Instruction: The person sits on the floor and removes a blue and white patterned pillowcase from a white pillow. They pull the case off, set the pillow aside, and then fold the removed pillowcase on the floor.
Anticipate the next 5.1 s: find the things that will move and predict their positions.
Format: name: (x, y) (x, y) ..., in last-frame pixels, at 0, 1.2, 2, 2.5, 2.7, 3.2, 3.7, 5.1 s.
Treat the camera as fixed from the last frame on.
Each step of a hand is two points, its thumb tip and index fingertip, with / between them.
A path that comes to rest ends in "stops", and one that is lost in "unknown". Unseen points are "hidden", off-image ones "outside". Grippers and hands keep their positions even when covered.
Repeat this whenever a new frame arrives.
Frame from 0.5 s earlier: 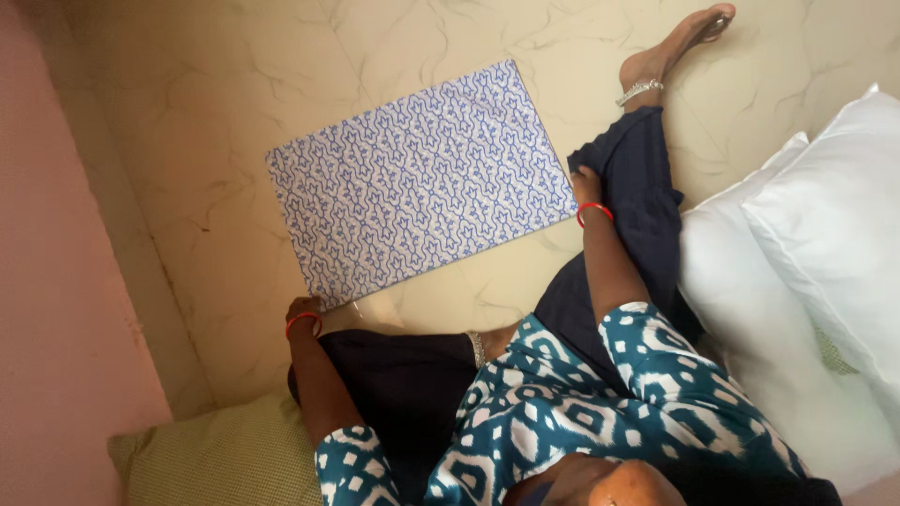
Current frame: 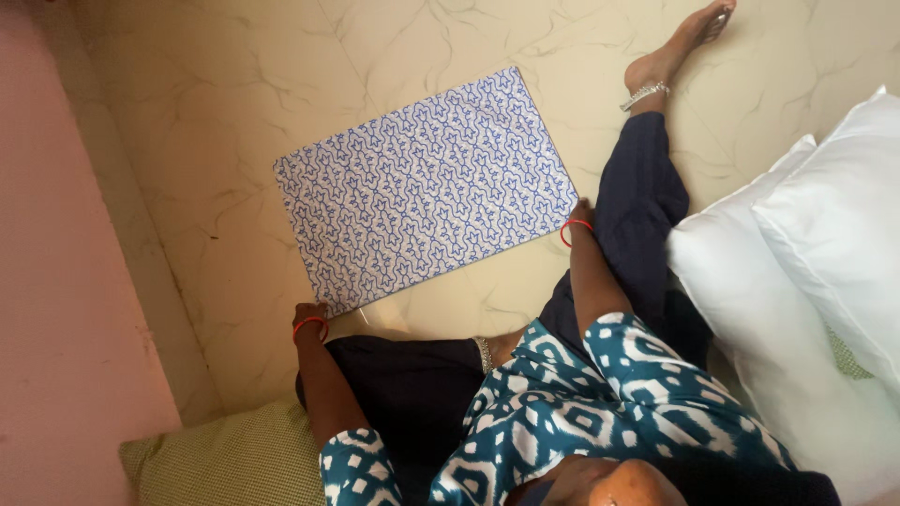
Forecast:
blue and white patterned pillowcase: (425, 190) (435, 235) (433, 232) (443, 238) (442, 244) (441, 254) (428, 256) (485, 225)
left hand: (328, 296)/(314, 306) (268, 316)/(259, 308) (328, 291)/(290, 285) (460, 252)/(445, 227) (399, 258)/(374, 244) (378, 264)/(346, 262) (540, 297)/(526, 264) (495, 278)/(506, 265)
right hand: (566, 194)/(590, 197) (625, 210)/(625, 198) (547, 197)/(572, 174) (462, 257)/(456, 231) (509, 223)/(518, 195) (545, 217)/(572, 196) (516, 228)/(520, 210) (568, 199)/(574, 190)

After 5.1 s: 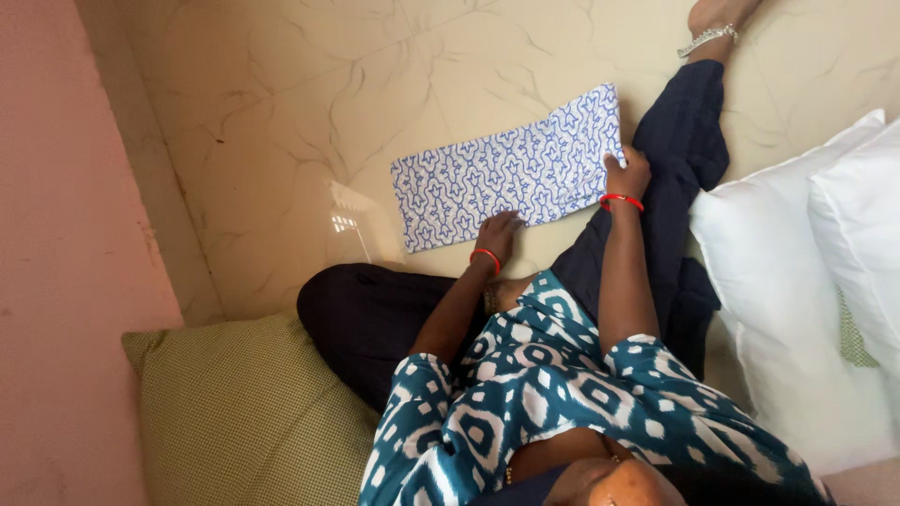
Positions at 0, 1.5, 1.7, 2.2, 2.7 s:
blue and white patterned pillowcase: (509, 174) (481, 198) (508, 187) (492, 169) (473, 178)
left hand: (511, 232)/(524, 219) (525, 228)/(544, 245) (511, 224)/(518, 240) (455, 196)/(435, 189) (445, 191)/(443, 200)
right hand: (604, 156)/(612, 148) (533, 187)/(531, 190) (559, 178)/(563, 174) (504, 167)/(509, 163) (510, 197)/(527, 180)

